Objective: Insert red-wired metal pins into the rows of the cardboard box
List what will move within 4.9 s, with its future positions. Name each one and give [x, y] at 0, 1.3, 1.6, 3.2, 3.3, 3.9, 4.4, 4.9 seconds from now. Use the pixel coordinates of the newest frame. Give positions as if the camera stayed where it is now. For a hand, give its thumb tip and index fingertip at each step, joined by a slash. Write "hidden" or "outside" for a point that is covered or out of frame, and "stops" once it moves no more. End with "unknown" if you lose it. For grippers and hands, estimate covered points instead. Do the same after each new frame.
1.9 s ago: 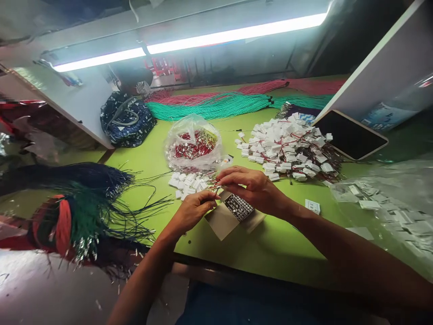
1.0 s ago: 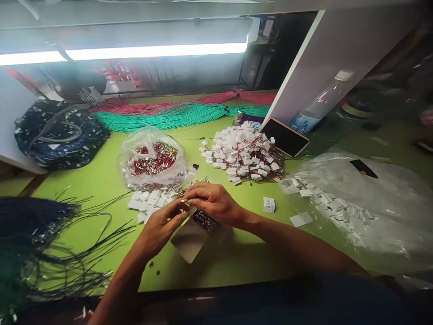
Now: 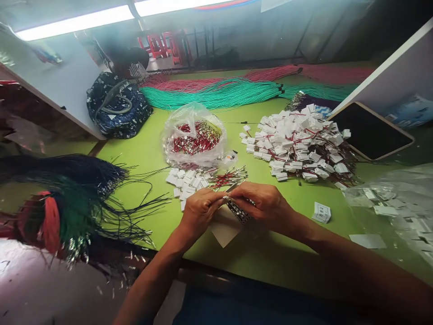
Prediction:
short red wire with metal ends: [225, 196] [226, 187] [232, 179] hidden hidden hidden hidden hidden
short red wire with metal ends: hidden hidden hidden hidden [186, 132] [177, 153] [206, 185] [214, 182]
left hand: [224, 199]/[230, 197] [226, 197]/[230, 187] [210, 189]/[214, 187] [188, 136]/[189, 137] [186, 133]/[186, 133] [175, 147]/[173, 143] [202, 186]/[198, 182] [211, 190]/[208, 180]
right hand: [234, 197]/[229, 201] [235, 191]/[230, 195] [245, 181]/[242, 181] [236, 209]/[239, 213] [235, 211]/[238, 215] [235, 215]/[229, 215] [237, 193]/[226, 182] [239, 177]/[240, 175]

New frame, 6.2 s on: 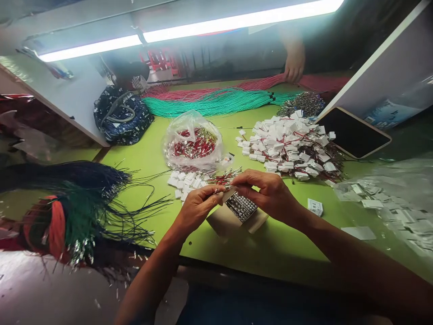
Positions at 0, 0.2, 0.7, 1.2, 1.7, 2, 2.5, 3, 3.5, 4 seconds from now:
short red wire with metal ends: hidden hidden hidden hidden [199, 180] [198, 177] [204, 183] [215, 186] [218, 187] [220, 190]
left hand: [226, 195]/[228, 193] [225, 196]/[226, 196] [223, 196]/[224, 206] [221, 195]/[225, 199] [203, 179]/[210, 179] [200, 176]/[203, 173] [206, 180]/[208, 180] [215, 188]/[221, 183] [217, 192]/[227, 189] [219, 194]/[224, 194]
right hand: [236, 187]/[230, 189] [234, 188]/[230, 192] [236, 195]/[230, 200] [232, 193]/[227, 198] [237, 188]/[238, 192] [231, 196]/[232, 202] [233, 195]/[234, 201] [228, 189]/[227, 191] [223, 186]/[225, 187] [224, 189]/[223, 191]

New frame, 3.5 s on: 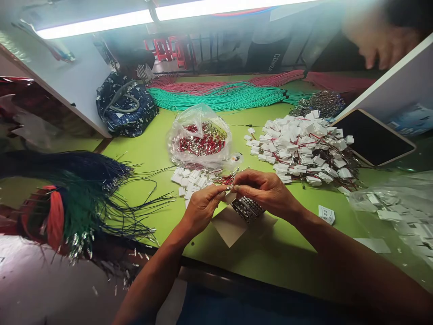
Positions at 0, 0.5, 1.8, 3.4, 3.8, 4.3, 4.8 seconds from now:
short red wire with metal ends: [227, 188] [228, 191] [238, 169] hidden hidden hidden hidden
short red wire with metal ends: hidden hidden hidden [197, 133] [199, 159] [216, 183] [197, 170]
left hand: [225, 193]/[235, 191] [227, 195]/[232, 195] [207, 181]/[210, 176] [195, 137]/[199, 135] [200, 159]/[203, 152] [221, 182]/[215, 178] [200, 166]/[192, 167]
right hand: [233, 187]/[234, 189] [234, 191]/[232, 193] [249, 169]/[244, 169] [245, 207]/[243, 215] [245, 204]/[239, 209] [247, 204]/[244, 202] [221, 198]/[221, 199]

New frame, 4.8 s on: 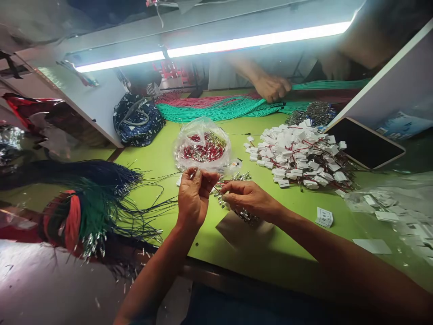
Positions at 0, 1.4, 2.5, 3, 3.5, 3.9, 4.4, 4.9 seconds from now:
short red wire with metal ends: [201, 173] [219, 189] [223, 189] [235, 181] hidden hidden hidden hidden
short red wire with metal ends: hidden hidden hidden hidden hidden [191, 153] [212, 189] [220, 192]
left hand: [203, 170]/[196, 171] [220, 191]/[219, 189] [224, 196]/[224, 187] [203, 158]/[207, 159] [201, 148]/[202, 151] [191, 158]/[191, 159] [217, 196]/[218, 188] [219, 194]/[224, 194]
right hand: [222, 198]/[222, 200] [228, 190]/[225, 193] [231, 189]/[230, 193] [243, 186]/[243, 191] [243, 213]/[249, 220] [249, 213]/[252, 220] [252, 215]/[251, 222] [251, 206]/[250, 209]

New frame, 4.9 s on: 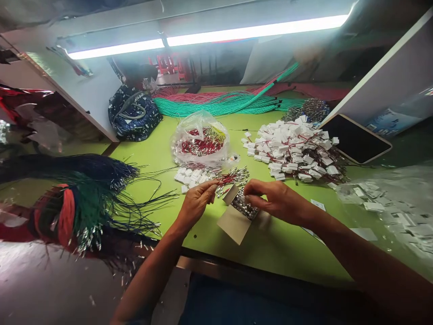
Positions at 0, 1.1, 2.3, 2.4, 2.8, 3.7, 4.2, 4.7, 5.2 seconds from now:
short red wire with metal ends: [218, 184] [223, 191] [236, 173] hidden hidden hidden hidden hidden hidden
short red wire with metal ends: hidden hidden hidden hidden hidden [198, 162] [205, 168] [214, 187] [216, 192]
left hand: [217, 186]/[222, 186] [223, 194]/[229, 194] [201, 179]/[205, 173] [195, 171]/[198, 169] [198, 154]/[199, 156] [207, 171]/[204, 173] [218, 185]/[213, 185] [221, 187]/[216, 185] [219, 189]/[213, 189]
right hand: [249, 197]/[247, 200] [231, 188]/[228, 190] [246, 174]/[243, 174] [246, 182]/[248, 185] [246, 209]/[251, 216] [251, 206]/[249, 214] [254, 207]/[251, 214] [251, 207]/[252, 215] [254, 201]/[255, 208]

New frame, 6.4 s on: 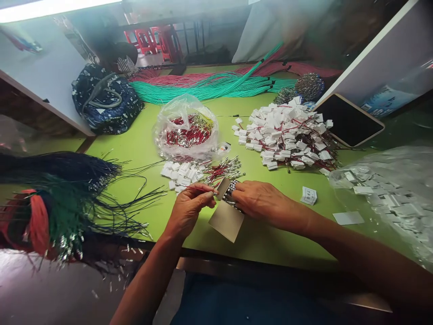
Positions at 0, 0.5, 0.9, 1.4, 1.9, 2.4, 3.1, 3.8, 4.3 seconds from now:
short red wire with metal ends: [210, 191] [208, 191] [208, 190] [206, 191] [194, 193] [191, 202] [191, 197] [223, 167] hidden
left hand: [214, 193]/[212, 192] [210, 190]/[209, 190] [208, 189]/[208, 185] [208, 188]/[208, 187] [211, 192]/[206, 182] [213, 198]/[207, 179] [213, 196]/[210, 192] [214, 201]/[216, 196] [178, 149]/[181, 148]
right hand: [238, 200]/[238, 203] [238, 195]/[237, 199] [223, 193]/[217, 193] [219, 190]/[216, 192] [218, 194]/[217, 198] [218, 195]/[220, 202] [217, 194]/[219, 199] [230, 166]/[230, 169] [234, 195]/[237, 200]

